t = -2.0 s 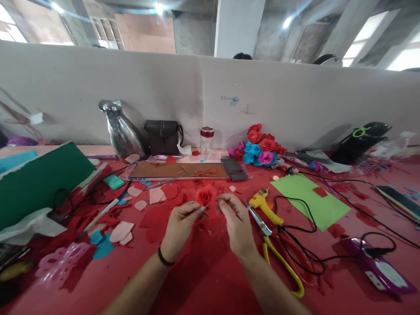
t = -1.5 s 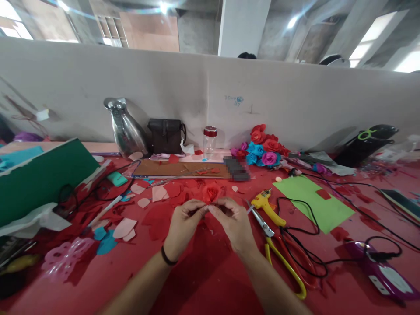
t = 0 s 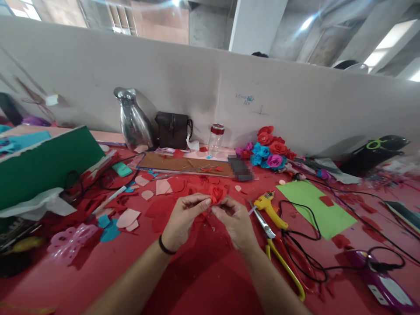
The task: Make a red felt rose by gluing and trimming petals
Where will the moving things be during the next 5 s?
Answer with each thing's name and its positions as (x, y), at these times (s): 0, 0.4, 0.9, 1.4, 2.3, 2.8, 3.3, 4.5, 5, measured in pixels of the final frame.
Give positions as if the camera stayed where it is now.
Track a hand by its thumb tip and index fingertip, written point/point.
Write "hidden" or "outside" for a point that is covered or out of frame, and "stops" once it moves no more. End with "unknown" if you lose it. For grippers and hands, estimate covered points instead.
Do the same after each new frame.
red felt rose on a stem: (217, 194) (215, 194) (216, 193) (216, 193) (210, 201) (217, 204) (211, 198) (200, 201) (209, 196)
scissors with yellow and red handles: (272, 240) (272, 240) (272, 240) (272, 240) (272, 240) (272, 240) (272, 240) (272, 240) (275, 252)
left hand: (213, 203)/(212, 202) (212, 200)/(210, 205) (213, 203)/(210, 201) (212, 202)/(209, 202) (211, 206)/(211, 205) (212, 205)/(215, 203) (211, 202)/(213, 198) (202, 208)/(200, 198) (210, 208)/(208, 198)
right hand: (211, 209)/(211, 205) (211, 209)/(212, 208) (213, 208)/(215, 208) (213, 208)/(215, 207) (216, 209)/(212, 208) (227, 196)/(222, 204) (236, 192)/(226, 196) (288, 264)/(278, 242) (281, 257)/(278, 248)

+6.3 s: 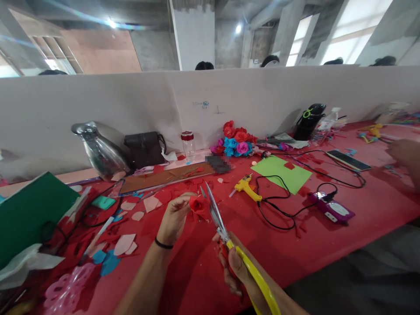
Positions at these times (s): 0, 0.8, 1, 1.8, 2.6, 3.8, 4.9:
red felt rose on a stem: (197, 206) (199, 205) (199, 204) (194, 197) stops
scissors with yellow and red handles: (228, 242) (229, 241) (229, 240) (237, 233) (235, 243) stops
right hand: (229, 247)/(213, 245) (229, 245)/(217, 246) (230, 244)/(218, 244) (238, 237)/(227, 238) (239, 247)/(224, 251) (244, 245)/(225, 246) (240, 244)/(223, 243)

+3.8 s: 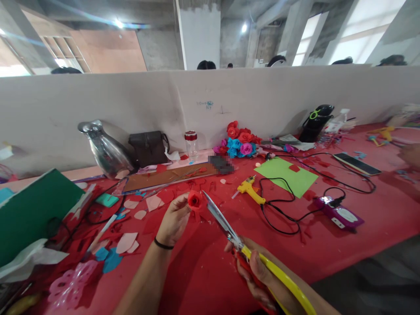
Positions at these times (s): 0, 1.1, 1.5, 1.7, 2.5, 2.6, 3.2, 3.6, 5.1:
red felt rose on a stem: (195, 200) (195, 198) (196, 198) (197, 199) (191, 194) (189, 191) (181, 185) (170, 181) (201, 187)
scissors with yellow and red handles: (240, 247) (239, 244) (237, 243) (237, 243) (239, 240) (235, 238) (254, 219) (249, 211) (229, 208)
left hand: (196, 206)/(194, 200) (197, 205)/(194, 198) (197, 204)/(194, 198) (198, 205)/(194, 199) (194, 202)/(190, 194) (192, 200)/(187, 194) (185, 195)/(179, 194) (176, 191)/(172, 192) (202, 199)/(199, 199)
right hand: (247, 250)/(227, 250) (243, 249)/(225, 247) (242, 250)/(225, 247) (241, 249)/(224, 246) (240, 246)/(230, 246) (235, 254)/(232, 243) (261, 227)/(255, 215) (256, 218)/(254, 210) (207, 196)/(204, 198)

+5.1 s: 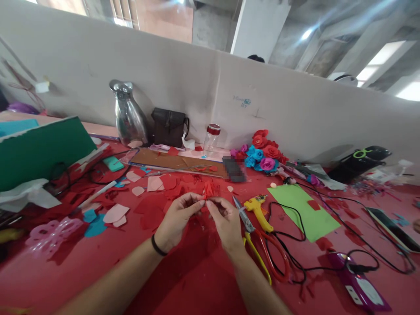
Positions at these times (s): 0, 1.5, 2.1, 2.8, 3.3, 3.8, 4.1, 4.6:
red felt rose on a stem: (209, 189) (195, 177) (201, 183) (202, 184) (202, 183) (158, 158) (112, 150) (135, 153)
yellow hot glue gun: (257, 211) hidden (221, 209) (222, 209) (225, 209) (258, 214) (259, 218) (259, 218)
left hand: (206, 203)/(203, 201) (194, 194)/(191, 192) (197, 197)/(196, 194) (198, 197)/(198, 195) (195, 197)/(196, 195) (161, 174)/(157, 172) (122, 163)/(115, 162) (141, 167)/(137, 168)

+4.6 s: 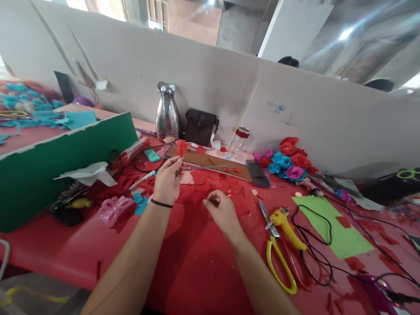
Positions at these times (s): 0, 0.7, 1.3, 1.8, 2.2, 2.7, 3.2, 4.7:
red felt rose on a stem: (181, 147) (225, 171) (222, 172) (215, 169) (218, 172) (217, 174) stops
red felt petal: (205, 198) (232, 189) (233, 190) (228, 187) (229, 187) (229, 192) stops
left hand: (185, 160)/(181, 161) (231, 189)/(221, 183) (231, 191)/(223, 186) (224, 189)/(218, 185) (231, 193)/(229, 191) (231, 193)/(229, 193) (227, 192)/(225, 195) (227, 191)/(223, 194)
right hand: (204, 202)/(206, 202) (237, 192)/(238, 191) (239, 190)/(238, 193) (237, 193)/(236, 194) (233, 194)/(230, 194) (231, 195)/(228, 194) (229, 198)/(229, 195) (231, 198)/(224, 192)

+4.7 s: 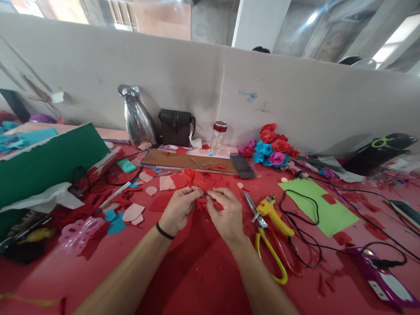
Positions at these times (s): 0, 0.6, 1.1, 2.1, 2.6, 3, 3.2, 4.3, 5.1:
red felt rose on a stem: (190, 177) (201, 182) (202, 182) (197, 176) (194, 173) (198, 172) (203, 174) (203, 173) (212, 183)
red felt petal: (204, 193) (209, 192) (209, 192) (222, 185) (207, 189) (211, 189) (211, 191) (206, 199) (214, 197)
left hand: (205, 192)/(202, 196) (210, 201)/(210, 202) (209, 201)/(208, 201) unknown
right hand: (210, 198)/(203, 193) (212, 195)/(209, 197) (213, 194)/(211, 196) (229, 185)/(230, 189) (208, 196)/(209, 193) (215, 191)/(218, 191) (219, 190)/(223, 189) (205, 200)/(208, 200) (215, 196)/(219, 199)

